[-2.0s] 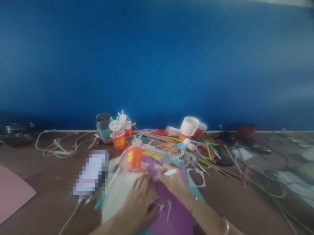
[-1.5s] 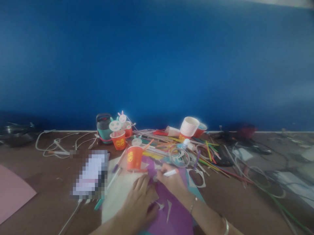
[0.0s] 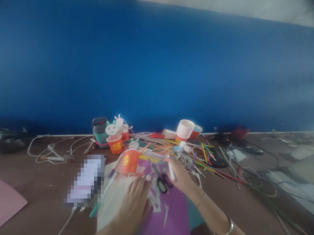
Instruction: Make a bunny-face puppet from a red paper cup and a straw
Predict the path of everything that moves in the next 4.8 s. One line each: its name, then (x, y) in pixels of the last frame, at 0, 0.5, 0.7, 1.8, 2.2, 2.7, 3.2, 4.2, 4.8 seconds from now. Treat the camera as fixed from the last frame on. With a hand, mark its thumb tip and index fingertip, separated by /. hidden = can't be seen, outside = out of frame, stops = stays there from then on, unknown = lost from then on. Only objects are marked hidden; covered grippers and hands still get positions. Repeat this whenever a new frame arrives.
white marker pen: (171, 170) (170, 169) (168, 175) stops
left hand: (143, 199)/(151, 184) (155, 209)/(161, 196) (161, 215)/(166, 199) (150, 201)/(155, 194) (149, 201)/(153, 197) stops
right hand: (170, 171)/(164, 163) (170, 173)/(163, 164) (161, 176)/(157, 170) unknown

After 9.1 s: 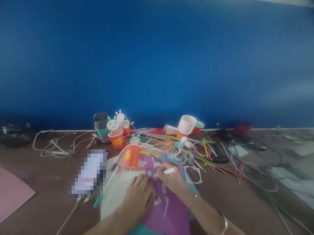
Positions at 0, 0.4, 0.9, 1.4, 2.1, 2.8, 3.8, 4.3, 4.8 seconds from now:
translucent pink marker cap: (138, 168) (138, 168) (138, 168) (138, 168) (138, 168) (138, 168) (145, 173) (148, 175) (153, 179)
left hand: (151, 193)/(152, 192) (151, 193)/(152, 192) (151, 193)/(153, 190) (151, 193)/(152, 191) (151, 193)/(153, 190) (151, 193)/(153, 191) (136, 184)/(147, 171) (142, 177)/(147, 174) (149, 180)/(152, 178)
right hand: (159, 170)/(163, 175) (159, 170)/(163, 175) (159, 170)/(164, 175) (160, 171)/(164, 175) (160, 169)/(164, 174) (161, 169)/(164, 175) (162, 163)/(164, 169) (159, 168)/(162, 173) (156, 172)/(161, 176)

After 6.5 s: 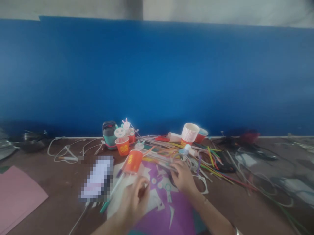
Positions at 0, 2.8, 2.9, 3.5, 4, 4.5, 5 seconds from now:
red paper cup puppet with bunny face and straws: (134, 161) (148, 166) (147, 165) (137, 164) (140, 167) (148, 172) (152, 179)
left hand: (147, 185)/(147, 187) (153, 175)/(145, 159) (153, 174)/(143, 159) (142, 168)/(136, 157) (141, 169)/(141, 158) (148, 175)/(150, 157) (154, 182)/(154, 160)

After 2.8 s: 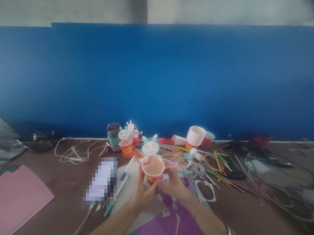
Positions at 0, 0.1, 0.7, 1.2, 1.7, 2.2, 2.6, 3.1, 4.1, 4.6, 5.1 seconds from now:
red paper cup puppet with bunny face and straws: (153, 170) (152, 169) (142, 168) (145, 171) (154, 177) (157, 184) (153, 179) (153, 178) (153, 177) (155, 180) (153, 177)
left hand: (157, 179)/(149, 163) (157, 179)/(148, 162) (146, 172)/(140, 160) (146, 173)/(145, 161) (153, 180)/(154, 161) (159, 187)/(159, 164) (156, 180)/(148, 156) (157, 184)/(156, 170) (159, 185)/(159, 172) (159, 189)/(158, 171) (157, 184)/(157, 167)

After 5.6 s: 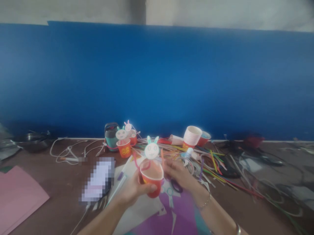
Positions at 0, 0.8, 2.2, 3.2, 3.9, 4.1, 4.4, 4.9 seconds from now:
red paper cup puppet with bunny face and straws: (152, 178) (155, 177) (160, 189) (156, 195) (159, 197) (159, 199) (155, 201) (153, 202)
left hand: (156, 187)/(157, 169) (164, 185)/(162, 166) (167, 198)/(162, 171) (156, 172)/(155, 164) (161, 179)/(149, 180) (159, 178)/(150, 182) (154, 169)/(154, 166) (154, 167)/(155, 173)
right hand: (161, 165)/(164, 175) (160, 169)/(167, 176) (160, 164)/(159, 164) (157, 166)/(156, 167) (159, 163)/(163, 172) (158, 165)/(161, 173) (156, 171)/(157, 174) (153, 172)/(153, 170)

